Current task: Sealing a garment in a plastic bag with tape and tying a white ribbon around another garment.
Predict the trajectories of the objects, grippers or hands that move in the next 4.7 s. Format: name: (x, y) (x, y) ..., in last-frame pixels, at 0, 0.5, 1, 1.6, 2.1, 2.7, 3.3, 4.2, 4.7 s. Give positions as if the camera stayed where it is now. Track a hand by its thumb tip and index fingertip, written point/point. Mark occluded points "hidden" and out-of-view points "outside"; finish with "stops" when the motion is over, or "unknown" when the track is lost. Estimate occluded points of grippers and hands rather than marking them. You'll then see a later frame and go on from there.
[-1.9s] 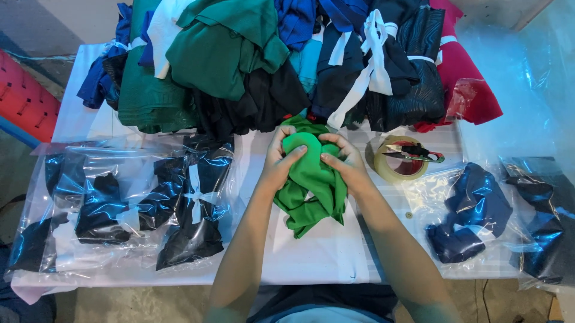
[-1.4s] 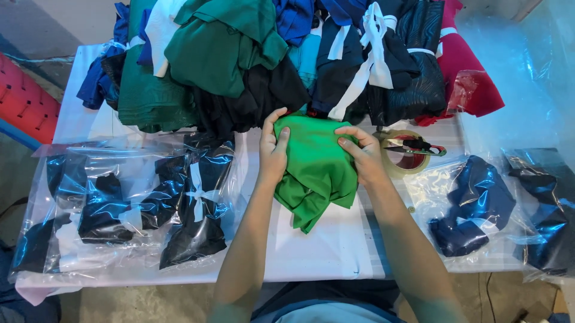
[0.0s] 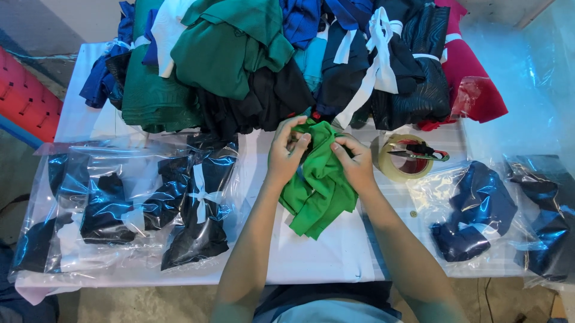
left hand: (305, 133)/(305, 118) (291, 133)/(280, 111) (314, 143)/(320, 144) (316, 148)/(318, 150) (330, 143)/(330, 137) (336, 149)/(331, 139) (318, 141)/(332, 144) (324, 141)/(326, 139) (321, 139)/(331, 136)
right hand: (334, 143)/(332, 146) (343, 144)/(338, 133) (332, 145)/(329, 127) (331, 142)/(329, 141) (337, 141)/(334, 143) (340, 142)/(337, 140) (339, 141)/(340, 137) (340, 141)/(337, 134) (345, 142)/(344, 117)

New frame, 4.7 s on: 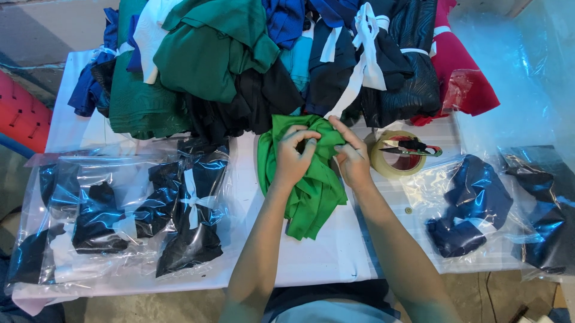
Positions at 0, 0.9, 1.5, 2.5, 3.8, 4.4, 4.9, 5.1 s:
left hand: (310, 139)/(320, 136) (307, 132)/(316, 135) (306, 138)/(315, 139) (294, 137)/(293, 135) (318, 135)/(314, 143) (304, 136)/(318, 141) (317, 139)/(317, 142) (312, 138)/(315, 141)
right hand: (335, 141)/(333, 116) (334, 137)/(334, 137) (319, 144)/(318, 131) (333, 137)/(334, 130) (319, 143)/(320, 138) (330, 135)/(327, 133) (327, 144)/(322, 138) (326, 143)/(322, 138)

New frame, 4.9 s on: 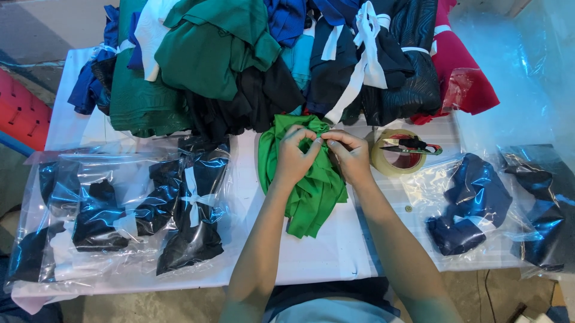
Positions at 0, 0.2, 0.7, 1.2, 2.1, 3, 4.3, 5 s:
left hand: (317, 137)/(317, 140) (313, 136)/(316, 139) (303, 136)/(319, 139) (318, 138)/(316, 140) (295, 133)/(301, 134) (315, 133)/(314, 139) (299, 127)/(304, 129) (317, 135)/(316, 134)
right hand: (328, 142)/(323, 137) (327, 141)/(322, 136) (327, 139)/(333, 132) (326, 141)/(324, 130) (332, 137)/(336, 130) (324, 141)/(326, 123) (335, 134)/(334, 130) (327, 138)/(328, 127)

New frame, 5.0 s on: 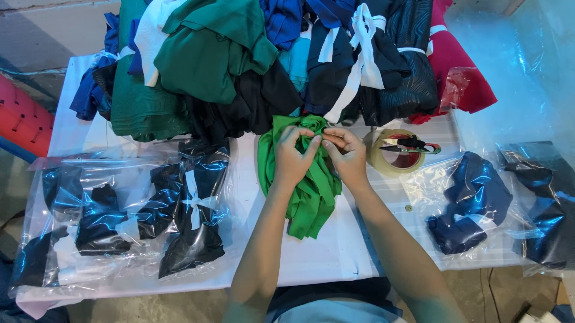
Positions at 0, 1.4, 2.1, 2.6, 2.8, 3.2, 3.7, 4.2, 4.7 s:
bright green fabric piece: (314, 181) (312, 173) (321, 167) (317, 170) (328, 166) (332, 171) (327, 165) (326, 167) (334, 173)
left hand: (316, 136)/(315, 135) (291, 127)/(270, 113) (313, 150)/(313, 152) (300, 131)/(309, 126) (323, 157)/(324, 139) (313, 143)/(305, 150) (314, 142)/(311, 120) (311, 145)/(305, 121) (325, 159)/(332, 138)
right hand: (326, 140)/(327, 128) (321, 140)/(320, 129) (343, 141)/(337, 126) (320, 149)/(322, 141) (342, 131)/(343, 122) (341, 135)/(336, 125) (339, 136)/(339, 124) (332, 144)/(334, 131) (323, 140)/(329, 125)

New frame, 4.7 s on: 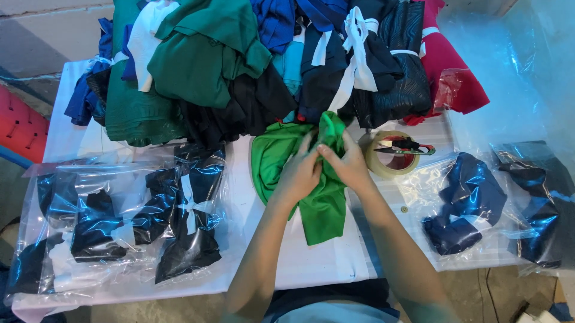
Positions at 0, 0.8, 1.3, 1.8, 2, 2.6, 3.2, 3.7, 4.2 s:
bright green fabric piece: (325, 179) (368, 201) (331, 208) stops
bright green fabric piece: (271, 160) (282, 163) (272, 157) (283, 165) (287, 171) (307, 151) (296, 158) (312, 181) (306, 178)
left hand: (320, 162)/(327, 141) (290, 146)/(274, 128) (262, 124)/(262, 119) (251, 125)/(248, 119) (252, 128)/(238, 123) (333, 171)/(326, 130) (293, 135)/(293, 138) (292, 174)/(298, 126) (287, 138)/(284, 114)
right hand: (318, 144)/(323, 129) (371, 173)/(354, 161) (316, 153)/(320, 138) (302, 183)/(289, 170) (301, 183)/(290, 166) (334, 145)/(330, 142) (313, 175)/(314, 134) (324, 150)/(317, 151) (325, 146)/(321, 145)

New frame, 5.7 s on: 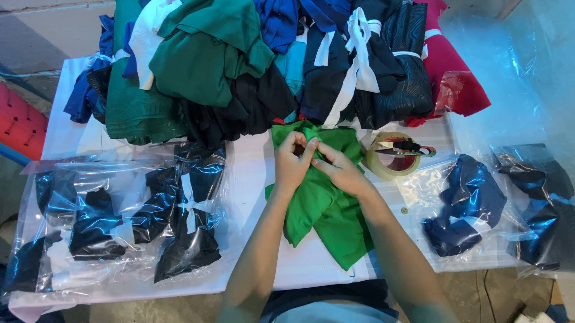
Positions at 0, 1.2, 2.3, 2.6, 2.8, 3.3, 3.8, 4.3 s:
bright green fabric piece: (307, 190) (311, 176) (309, 185) (309, 183) (308, 181) (301, 175) (304, 184) (303, 172)
left hand: (314, 141)/(307, 146) (283, 132)/(274, 128) (303, 139)/(307, 131) (297, 140)/(305, 142) (298, 141)/(311, 140) (263, 136)/(271, 124) (310, 139)/(303, 135) (269, 133)/(267, 128)
right hand: (311, 158)/(301, 142) (332, 138)/(328, 134) (318, 145)/(318, 129) (321, 140)/(318, 131) (326, 137)/(323, 130) (333, 139)/(330, 131) (316, 146)/(314, 140) (340, 133)/(339, 128)

